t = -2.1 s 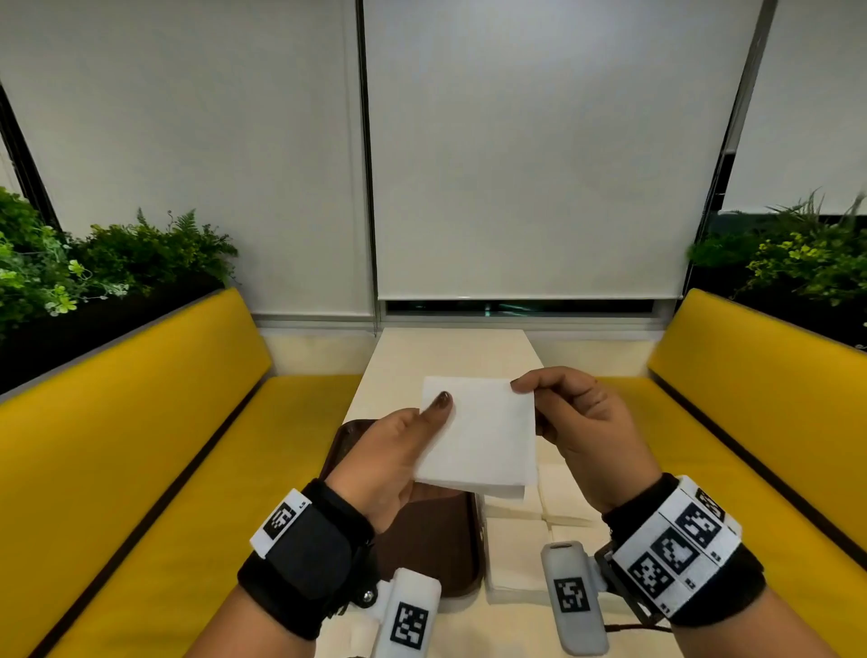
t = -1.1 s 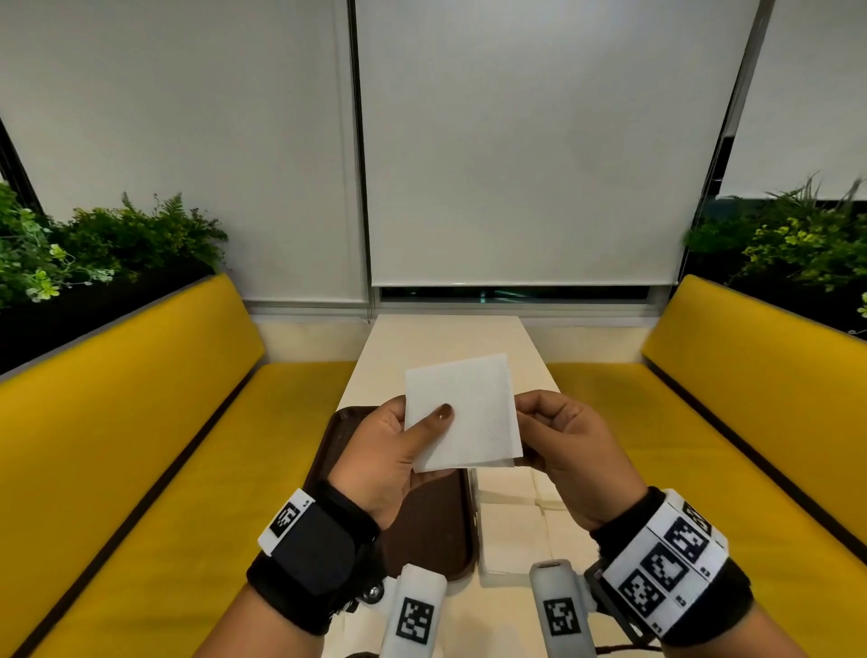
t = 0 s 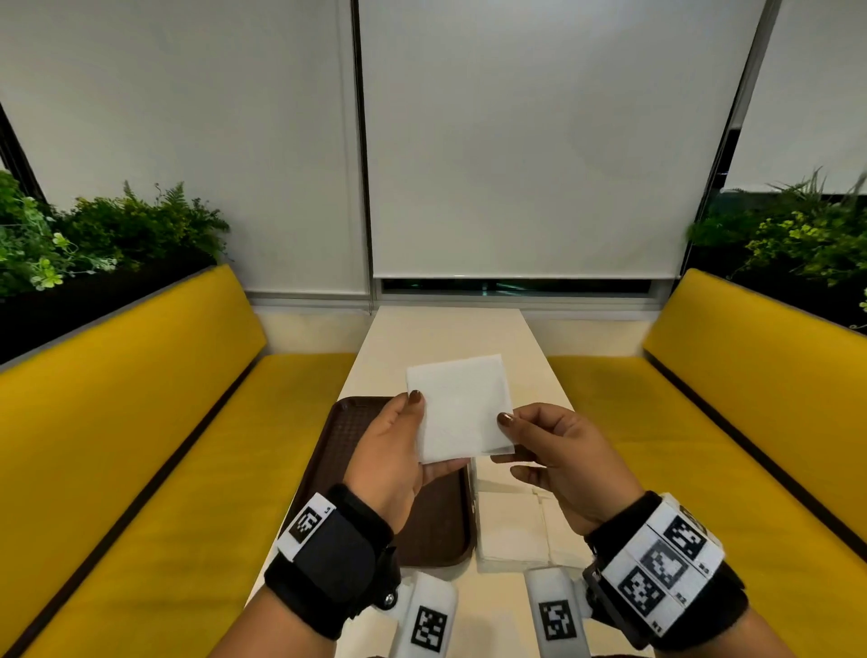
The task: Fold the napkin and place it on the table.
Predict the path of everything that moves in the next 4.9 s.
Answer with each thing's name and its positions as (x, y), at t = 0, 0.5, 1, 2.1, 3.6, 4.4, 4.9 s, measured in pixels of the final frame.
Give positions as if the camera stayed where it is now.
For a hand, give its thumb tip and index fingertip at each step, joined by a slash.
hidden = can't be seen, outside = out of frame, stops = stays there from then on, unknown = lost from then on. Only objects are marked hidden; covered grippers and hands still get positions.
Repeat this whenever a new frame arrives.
white paper napkin: (461, 407) (462, 414) (489, 473) (582, 523) stops
left hand: (422, 393)/(436, 388) (440, 409)/(442, 389) (483, 428)/(476, 413) (557, 460)/(563, 467) (520, 525)/(515, 521) outside/(390, 647) outside
right hand: (501, 416)/(502, 426) (502, 420)/(508, 416) (511, 439)/(515, 414) (613, 473)/(607, 480) (611, 530)/(627, 538) outside/(529, 648) outside

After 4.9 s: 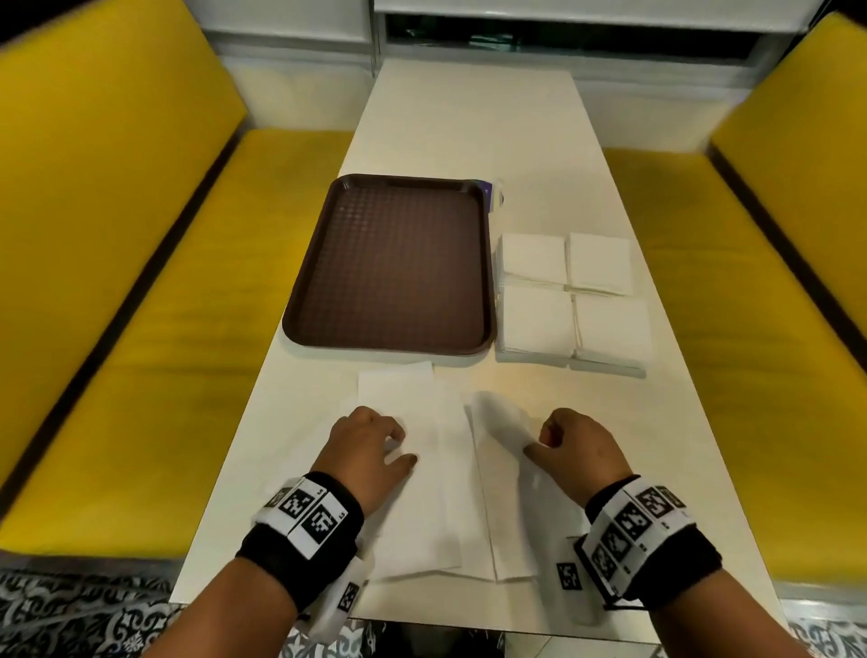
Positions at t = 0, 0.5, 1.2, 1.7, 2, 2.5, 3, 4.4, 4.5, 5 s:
white paper napkin: (515, 482) (512, 423) (492, 401) (497, 387) (479, 380) (470, 369) (467, 367) (446, 425) (443, 422) (453, 421)
left hand: (415, 450)/(405, 432) (483, 423)/(476, 391) (456, 359)/(455, 336) (476, 365)/(477, 344) (449, 350)/(459, 346) (416, 330)/(447, 337) (433, 332)/(458, 342) (439, 374)/(456, 365) (435, 359)/(455, 369) (416, 347)/(441, 361)
right hand: (530, 447)/(547, 449) (535, 398)/(555, 376) (521, 354)/(517, 346) (532, 326)/(519, 348) (515, 346)/(507, 362) (511, 354)/(519, 375) (505, 348)/(529, 387) (447, 368)/(446, 364) (448, 369)/(453, 372) (463, 375)/(468, 387)

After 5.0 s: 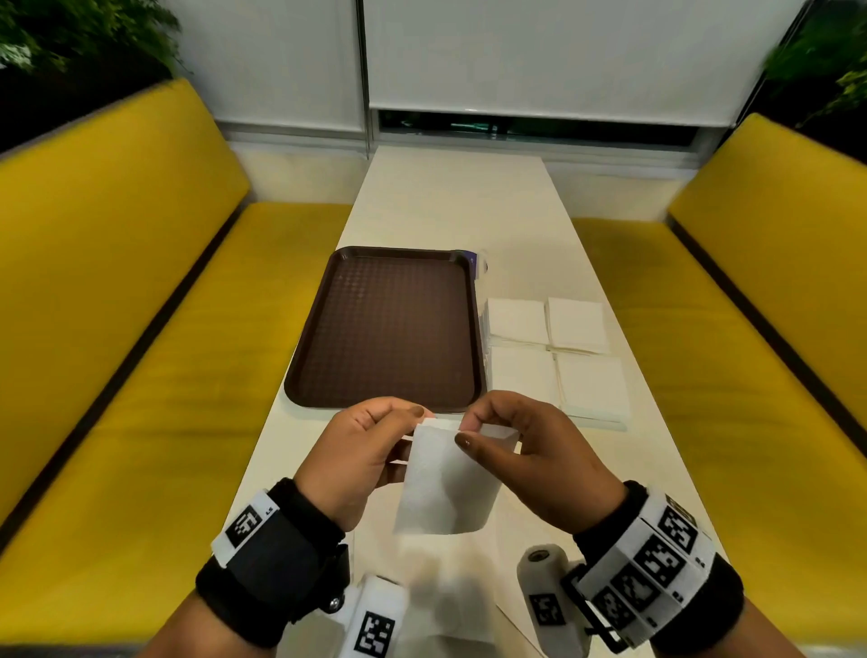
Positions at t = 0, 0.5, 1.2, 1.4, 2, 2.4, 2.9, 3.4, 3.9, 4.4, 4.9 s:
white paper napkin: (451, 476) (455, 477) (465, 467) (468, 461) (517, 459) (569, 429) (592, 399) (602, 380) (582, 388) (594, 379) (594, 379)
left hand: (416, 408)/(439, 420) (438, 417)/(444, 416) (422, 404)/(430, 410) (422, 403)/(431, 408) (530, 398)/(511, 357) (583, 365)/(583, 369) (593, 342)/(594, 343) (547, 386)/(544, 373) (542, 394)/(536, 381) (488, 404)/(484, 400) (381, 479)/(379, 487)
right hand: (459, 433)/(464, 444) (467, 427)/(472, 436) (517, 410)/(526, 391) (518, 417)/(511, 406) (544, 428)/(542, 437) (619, 405)/(619, 412) (627, 400)/(612, 393) (633, 369)/(634, 386) (613, 372)/(624, 383) (600, 396)/(610, 404) (483, 487)/(488, 490)

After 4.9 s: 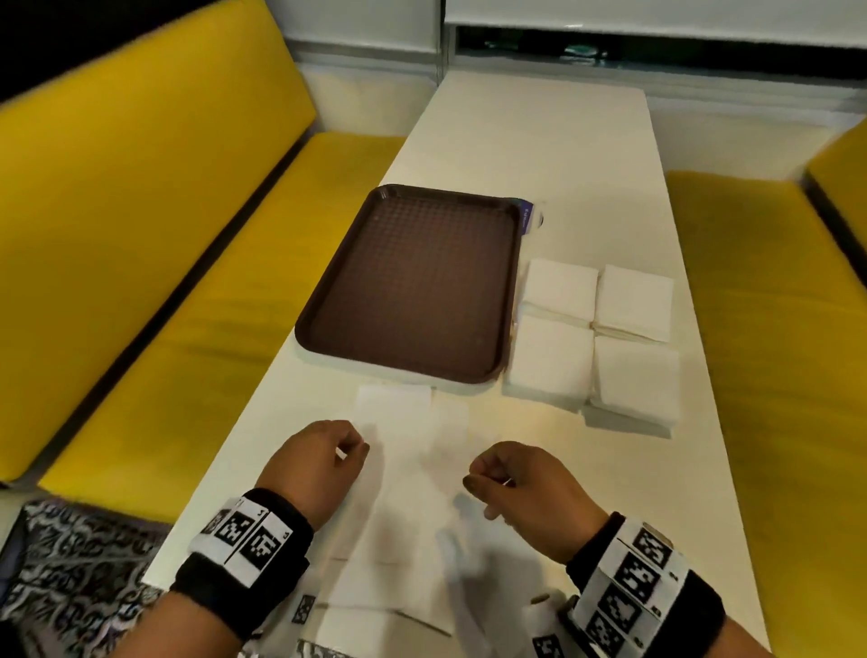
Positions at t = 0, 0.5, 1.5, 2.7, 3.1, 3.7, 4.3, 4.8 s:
white paper napkin: (394, 478) (376, 477) (349, 439) (382, 367) (437, 369) (584, 455) (633, 466) (609, 422)
left hand: (364, 442)/(361, 449) (358, 481)/(353, 439) (326, 384)/(333, 390) (350, 328)/(376, 335) (408, 337)/(432, 340) (563, 409)/(562, 425) (605, 418)/(593, 435) (576, 388)/(568, 407)
right hand: (467, 474)/(474, 477) (397, 467)/(418, 468) (386, 416)/(411, 402) (438, 321)/(434, 329) (466, 339)/(478, 328) (596, 396)/(594, 396) (635, 401)/(631, 399) (644, 393)/(631, 409)

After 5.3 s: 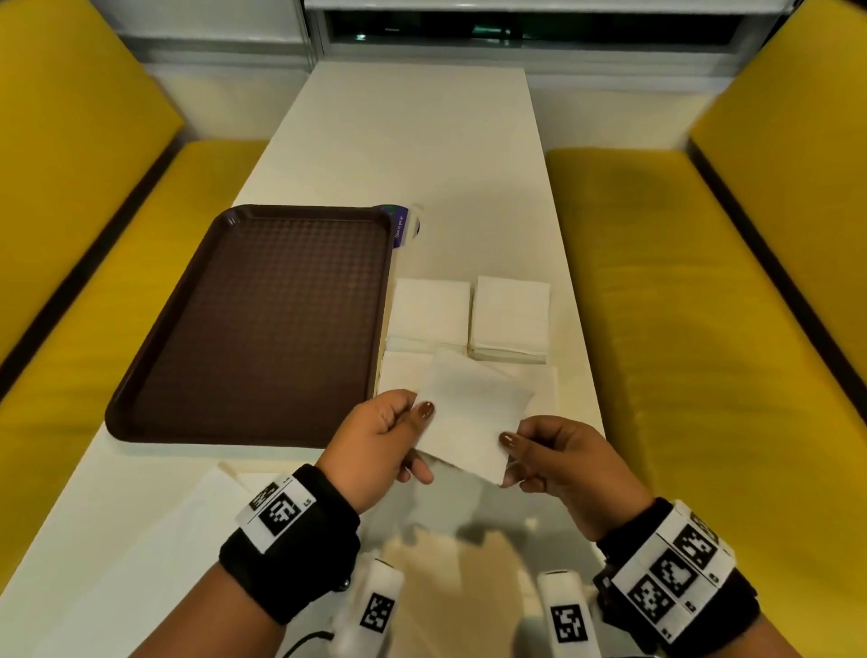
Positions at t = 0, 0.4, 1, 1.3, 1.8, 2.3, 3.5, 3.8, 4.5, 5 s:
white paper napkin: (471, 415) (517, 395) stops
white paper napkin: hidden hidden hidden hidden (222, 637) (222, 634) (163, 597) (139, 606) (83, 655) (157, 536)
left hand: (427, 406)/(411, 434) (427, 399)/(428, 399) (396, 411)/(400, 417) (282, 451)/(286, 465) (173, 583)/(158, 564) (184, 609)/(168, 559) (112, 548)/(119, 544) (104, 556)/(53, 496) outside/(82, 532) (116, 505)/(160, 471)
right hand: (502, 437)/(511, 449) (552, 401)/(558, 414) (561, 406)/(585, 411) (487, 478)/(511, 488) (287, 569)/(304, 546) (254, 539)/(274, 518) (200, 570)/(228, 514) (195, 540)/(212, 493) (177, 512)/(178, 538) (226, 523)/(243, 543)

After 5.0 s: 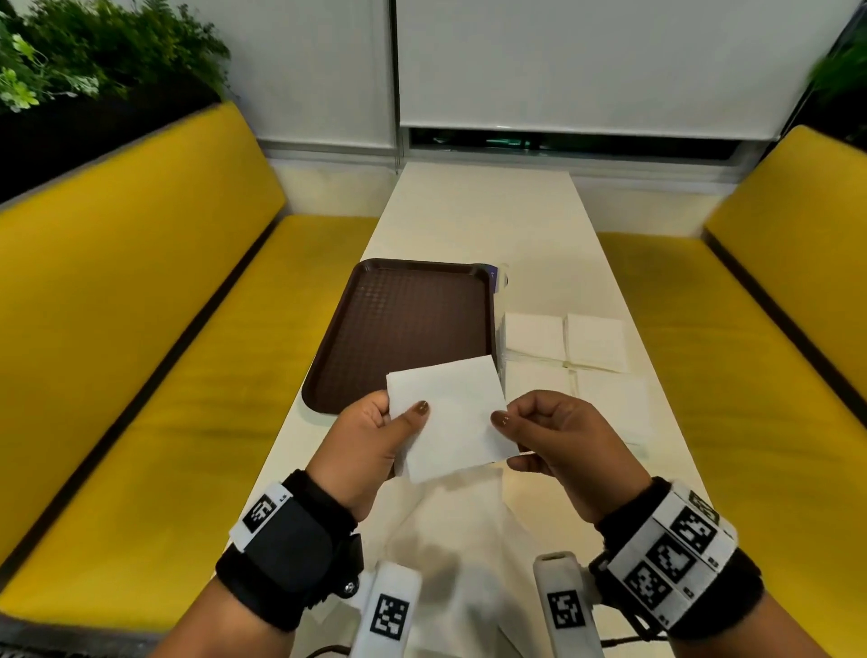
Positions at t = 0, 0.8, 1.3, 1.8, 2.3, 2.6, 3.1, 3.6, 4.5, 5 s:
white paper napkin: (451, 418) (464, 424) (471, 444) (510, 461) (545, 445) (573, 419) (598, 404) (609, 397) stops
left hand: (422, 401)/(431, 391) (441, 403)/(452, 388) (472, 387)/(463, 364) (510, 402)/(504, 376) (545, 397)/(536, 379) (551, 368)/(546, 358) (593, 359)/(590, 351) (577, 353)/(578, 351) (511, 374)/(515, 377) (421, 472)/(414, 474)
right hand: (494, 411)/(502, 425) (487, 398)/(495, 382) (490, 396)/(490, 397) (551, 411)/(544, 418) (581, 430)/(577, 440) (615, 413)/(615, 422) (629, 398)/(631, 405) (645, 394)/(648, 400) (622, 398)/(633, 403) (494, 480)/(507, 465)

